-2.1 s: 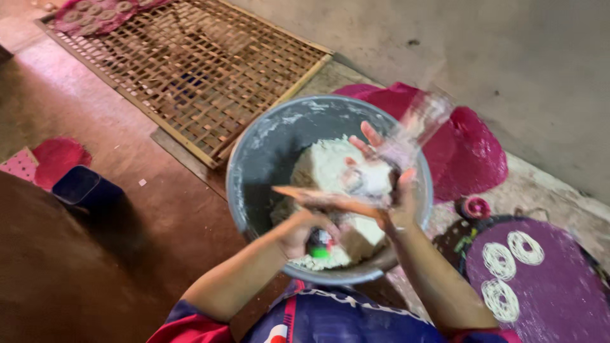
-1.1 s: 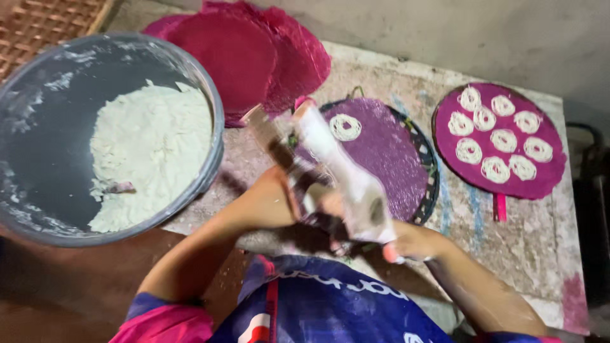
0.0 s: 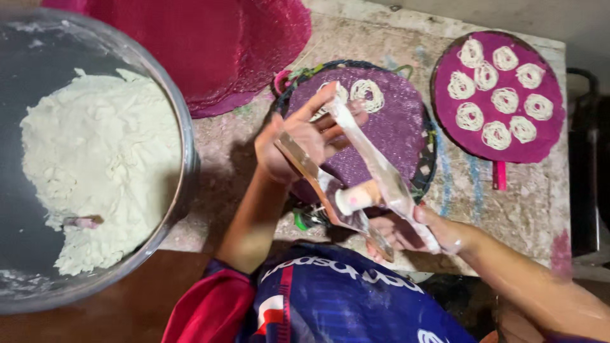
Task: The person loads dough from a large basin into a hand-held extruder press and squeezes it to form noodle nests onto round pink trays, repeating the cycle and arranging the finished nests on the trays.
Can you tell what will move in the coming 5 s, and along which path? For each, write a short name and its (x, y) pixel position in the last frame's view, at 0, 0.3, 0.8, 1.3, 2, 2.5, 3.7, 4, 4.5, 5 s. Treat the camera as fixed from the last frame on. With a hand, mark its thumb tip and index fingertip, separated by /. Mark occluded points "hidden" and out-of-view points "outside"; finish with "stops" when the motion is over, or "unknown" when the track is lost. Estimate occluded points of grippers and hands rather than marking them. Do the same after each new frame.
wooden extruder press: (362, 189) (374, 158) (363, 149) (366, 145) (380, 135) (439, 163) (355, 153) (345, 156) (352, 152) (353, 142)
white noodle nest: hidden hidden (321, 170) (321, 170) (321, 170) (307, 172) hidden hidden hidden hidden
left hand: (274, 121)/(330, 90) (302, 111)/(326, 77) (289, 94)/(306, 84) (284, 87)/(302, 82) (315, 159)/(319, 144) (312, 173)/(316, 151) (265, 90)/(282, 96) (260, 98)/(277, 104) (263, 93)/(279, 101) (298, 121)/(313, 125)
right hand: (422, 205)/(373, 210) (442, 174)/(393, 189) (411, 164)/(393, 193) (403, 165)/(398, 200) (418, 163)/(392, 176) (471, 219)/(412, 186) (397, 165)/(390, 196) (387, 170)/(390, 204) (386, 165)/(392, 191) (385, 159)/(379, 168)

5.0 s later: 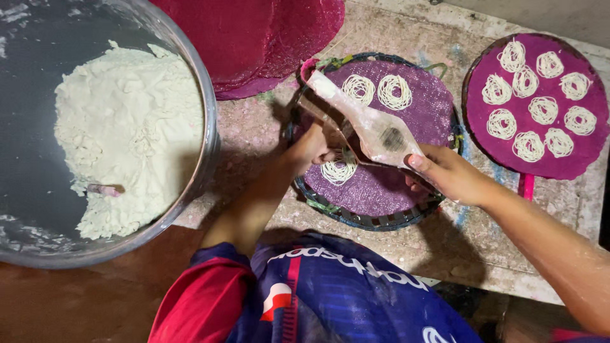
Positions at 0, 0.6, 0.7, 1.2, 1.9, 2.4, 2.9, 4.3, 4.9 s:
wooden extruder press: (379, 136) (401, 154) (410, 133) (406, 109) (410, 104) (439, 111) (406, 165) (423, 153) (444, 159)
left hand: (325, 110)/(339, 116) (319, 75)/(367, 69) (327, 53)/(363, 59) (327, 41)/(349, 57) (360, 51)/(382, 72) (368, 93)/(371, 74) (334, 86)/(351, 111) (369, 135)/(379, 137) (383, 79)/(400, 107)
right hand: (412, 156)/(404, 165) (446, 165)/(419, 192) (451, 145)/(432, 183) (437, 127)/(435, 147) (443, 121)/(437, 144) (473, 135)/(450, 155) (438, 190)/(429, 207) (444, 182)/(439, 187) (473, 183)/(467, 199)

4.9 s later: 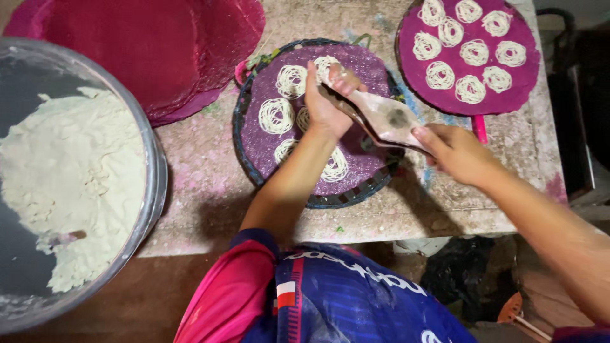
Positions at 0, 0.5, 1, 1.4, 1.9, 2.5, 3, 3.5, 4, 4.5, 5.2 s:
wooden extruder press: (386, 117) (384, 111) (394, 107) (406, 98) (320, 144) (39, 292) outside outside outside outside outside
dough-covered knife: (62, 239) (62, 239) (62, 239) (62, 239) (62, 239) (62, 239) (62, 239) (87, 237) (111, 235) outside outside
left hand: (307, 57)/(330, 79) (311, 57)/(330, 76) (329, 56)/(356, 66) (365, 92)/(364, 96) (356, 167)/(363, 160) outside outside outside outside (6, 219)/outside outside
right hand: (419, 131)/(423, 150) (412, 125)/(416, 133) (425, 126)/(429, 139) (431, 121)/(430, 134) (382, 179)/(390, 133) (166, 262)/(188, 229) outside (63, 198)/(63, 195) (141, 225)/(99, 235) (21, 159)/(23, 152) (28, 208)/outside

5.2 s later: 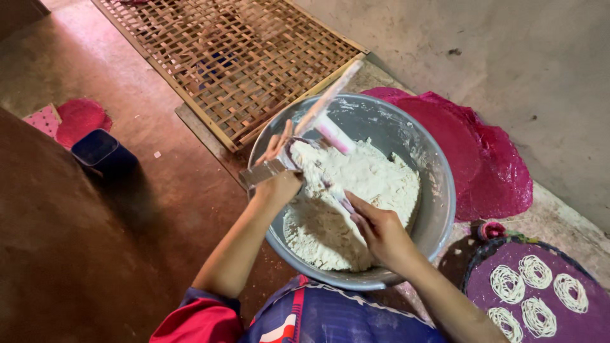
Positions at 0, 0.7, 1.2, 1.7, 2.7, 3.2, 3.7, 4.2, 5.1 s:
wooden extruder press: (300, 143) (332, 168) (305, 171) (298, 153) (412, 221) outside outside outside outside
dough-covered knife: (341, 202) (365, 191) (354, 185) (352, 173) (330, 218) (322, 234) stops
dark basket tray with purple mesh liner: (539, 300) (539, 300) (539, 300) (539, 300) (539, 300) (539, 300) (539, 300) (506, 310) (505, 314)
left hand: (306, 163)/(289, 122) (316, 174)/(316, 143) (314, 199)/(310, 163) (310, 174)/(305, 139) (374, 256)/(387, 235) outside outside/(554, 329) (436, 273)/(451, 245) (567, 268)/(580, 285)
right hand: (352, 216)/(345, 190) (379, 196)/(373, 193) (411, 204)/(394, 190) (380, 194)/(370, 173) (481, 221)/(471, 174) outside outside outside outside

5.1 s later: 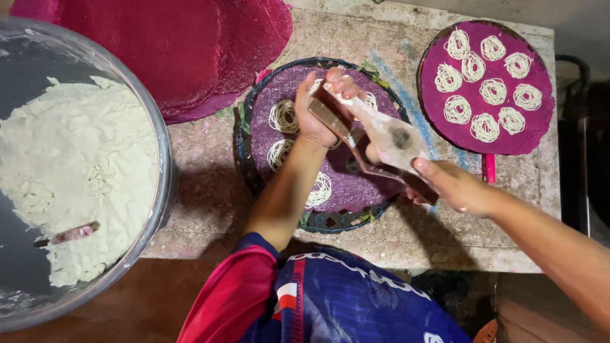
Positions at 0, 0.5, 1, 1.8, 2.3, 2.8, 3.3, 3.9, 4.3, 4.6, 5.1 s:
wooden extruder press: (381, 141) (381, 134) (389, 130) (412, 165) (415, 158) (422, 153) (441, 147) (492, 174) (518, 188) (520, 193) (523, 197)
dark basket tray with purple mesh liner: (324, 145) (324, 145) (324, 145) (324, 145) (324, 145) (324, 145) (324, 145) (336, 139) stops
round pink mesh sheet: (152, 48) (152, 48) (152, 48) (152, 48) (152, 48) (152, 48) (152, 48) (152, 48) (155, 13) (157, 7) outside
left hand: (310, 75)/(327, 85) (308, 68)/(324, 80) (322, 67)/(345, 75) (335, 109)/(376, 101) (351, 94)/(369, 108) (358, 93)/(372, 106) (397, 112)/(405, 126) (289, 77)/(290, 57) (206, 53)/(202, 56) (215, 50)/(195, 56) outside
right hand: (420, 164)/(410, 194) (412, 157)/(413, 184) (419, 152)/(418, 178) (449, 181)/(428, 209) (449, 177)/(444, 206) (454, 173)/(454, 199) (474, 171)/(467, 192) (497, 219)/(458, 200) (518, 232)/(490, 197) (517, 235)/(485, 203) (526, 238)/(488, 203)

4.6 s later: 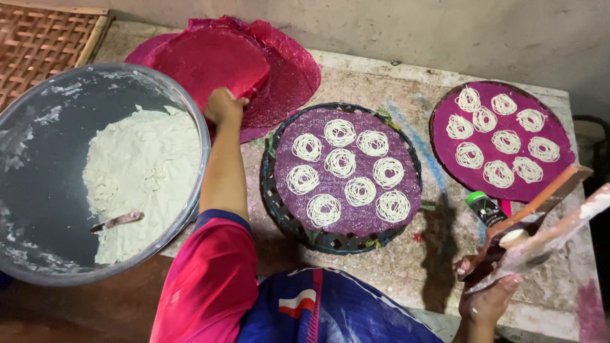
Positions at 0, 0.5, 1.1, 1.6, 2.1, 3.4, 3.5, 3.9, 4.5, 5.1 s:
wooden extruder press: (522, 238) (526, 242) (521, 252) (451, 207) (338, 186) (345, 165) (349, 164) (395, 164) (424, 190) (120, 259)
round pink mesh sheet: (212, 65) (240, 48) (356, 162) (345, 181) (340, 179) (340, 179) (340, 179) (338, 176) (345, 180) (344, 175)
left hand: (249, 97)/(233, 100) (262, 53)/(253, 57) (372, 222)/(378, 207) (331, 227)/(327, 206) (258, 140)/(280, 155) (305, 155)/(329, 162) (312, 173)/(313, 161) (285, 162)/(273, 151) (302, 181)/(292, 155) (150, 249)/(147, 218)
right hand: (520, 282)/(490, 248) (529, 285)/(493, 248) (529, 297)/(485, 262) (475, 256)/(435, 246) (370, 196)/(386, 224) (372, 182)/(375, 190) (372, 182)/(376, 192) (422, 200)/(399, 204) (434, 243)/(412, 236) (346, 197)/(338, 185)

